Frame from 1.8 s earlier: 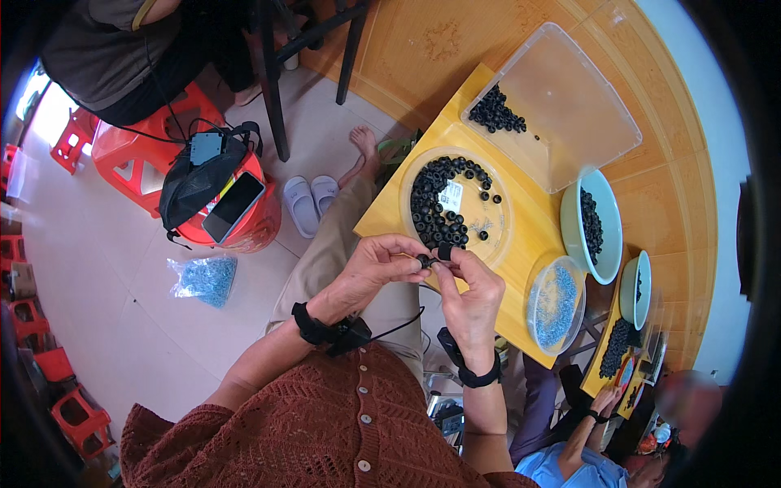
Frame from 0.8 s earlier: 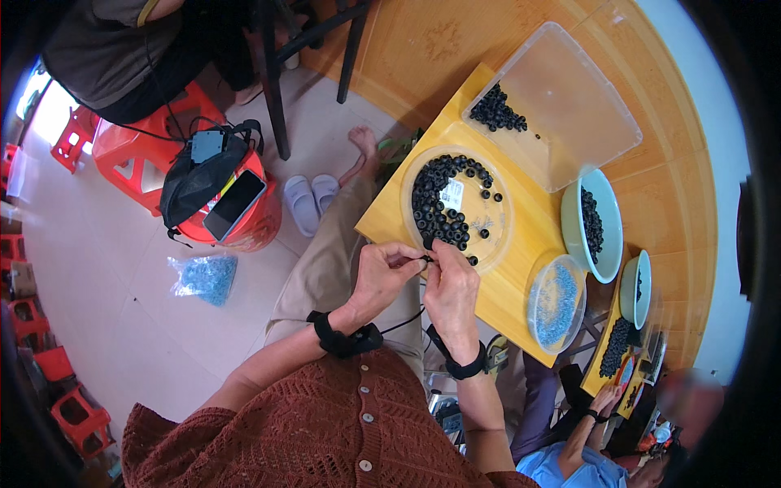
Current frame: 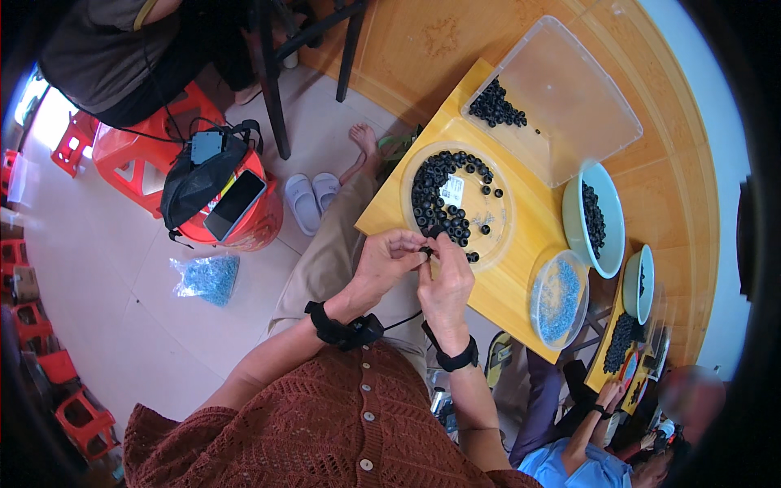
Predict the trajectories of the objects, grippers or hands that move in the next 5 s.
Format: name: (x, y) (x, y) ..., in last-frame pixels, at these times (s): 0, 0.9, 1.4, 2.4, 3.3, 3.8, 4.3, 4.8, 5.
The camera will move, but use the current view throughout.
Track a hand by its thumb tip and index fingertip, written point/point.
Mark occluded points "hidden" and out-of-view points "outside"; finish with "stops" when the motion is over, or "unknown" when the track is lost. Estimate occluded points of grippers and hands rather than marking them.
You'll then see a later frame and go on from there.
black plastic ring: (486, 229) (486, 229) (486, 229) (486, 229) (428, 268) (419, 270) stops
left hand: (422, 255)/(424, 243) (420, 259)/(425, 249) (417, 263)/(425, 265) (407, 256)/(414, 252) (420, 262)/(433, 258) (413, 267)/(425, 261) stops
right hand: (428, 259)/(439, 235) (425, 267)/(436, 248) (422, 272)/(428, 254) (597, 229)/(611, 218) (430, 277)/(440, 265) (501, 244)/(502, 231) (494, 243)/(494, 237) stops

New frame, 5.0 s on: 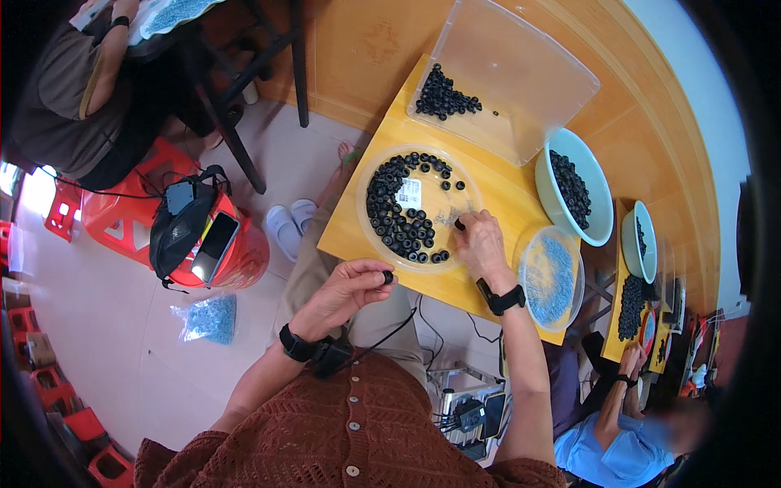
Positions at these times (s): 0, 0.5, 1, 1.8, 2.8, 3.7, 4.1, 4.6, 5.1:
small black plug: hidden hidden hidden hidden hidden (450, 226) (443, 232) (408, 261) (392, 275)
left hand: (377, 276)/(389, 267) (393, 284)/(400, 273) (392, 282)/(398, 270) (376, 271)/(382, 259) (372, 273)/(380, 262) (375, 283)/(384, 270) (373, 282)/(382, 269) (372, 273)/(380, 260) (377, 284)/(383, 269)
right hand: (461, 237)/(463, 229) (414, 287)/(415, 274) (415, 289)/(414, 279) (458, 177)/(453, 172) (452, 197)/(453, 187) (456, 229)/(454, 215) (448, 236)/(445, 220) (416, 263)/(413, 252) (404, 278)/(408, 264)

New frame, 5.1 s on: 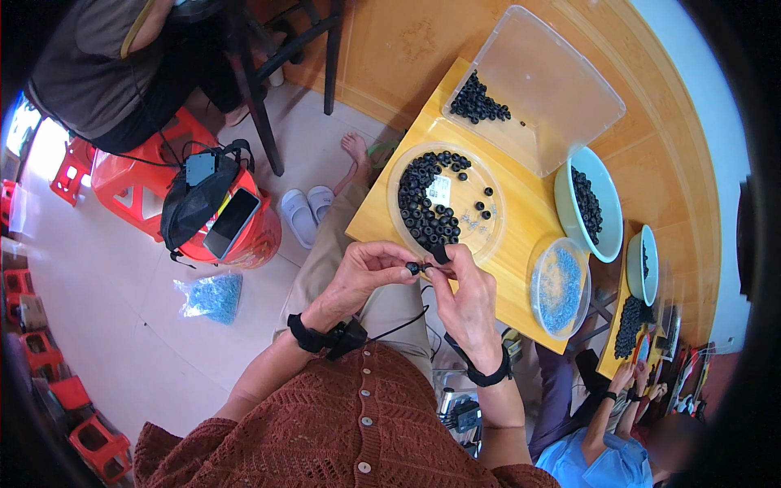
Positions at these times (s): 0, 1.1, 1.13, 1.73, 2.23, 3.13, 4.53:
black plastic ring: (412, 267) (417, 255) (417, 255) (407, 252) (408, 249) hidden hidden
left hand: (407, 273)/(414, 260) (414, 263)/(418, 252) (414, 260)/(418, 250) (406, 254)/(408, 249) (407, 255)/(404, 240) (411, 264)/(416, 275) (405, 266)/(413, 265)
right hand: (435, 270)/(442, 256) (431, 258)/(431, 247) (431, 257)/(432, 246) (412, 262)/(413, 241) (413, 260)/(424, 239) (416, 277)/(422, 266) (465, 258)/(468, 248)

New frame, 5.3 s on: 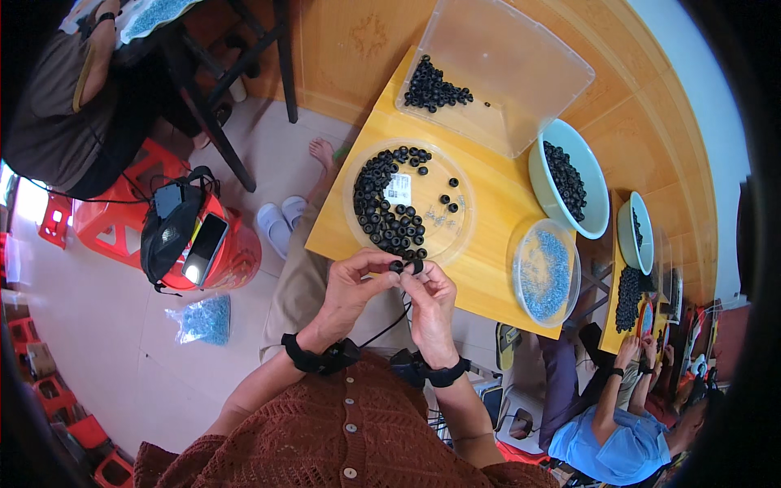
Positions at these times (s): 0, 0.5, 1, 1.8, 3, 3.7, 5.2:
black plastic ring: (397, 266) (379, 266) (371, 267) (372, 267) (368, 274) (347, 277) (349, 277)
left hand: (395, 278)/(397, 260) (374, 270)/(383, 261) (369, 269)/(377, 262) (370, 270)/(378, 263) (369, 276)/(378, 261) (353, 279)/(361, 267) (351, 279)/(359, 264)
right hand: (407, 274)/(411, 271) (465, 239)/(467, 228) (466, 239)/(467, 229) (443, 242)/(444, 234) (384, 297)/(379, 282) (398, 231)/(402, 223) (387, 277)/(384, 262)

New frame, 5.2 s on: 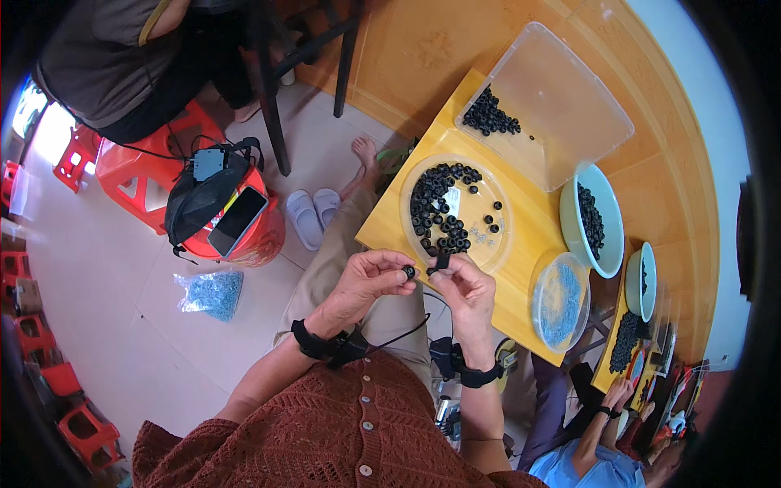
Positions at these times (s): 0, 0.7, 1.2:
right hand: (435, 278)/(435, 264) (429, 280)/(429, 269) (424, 284)/(424, 276)

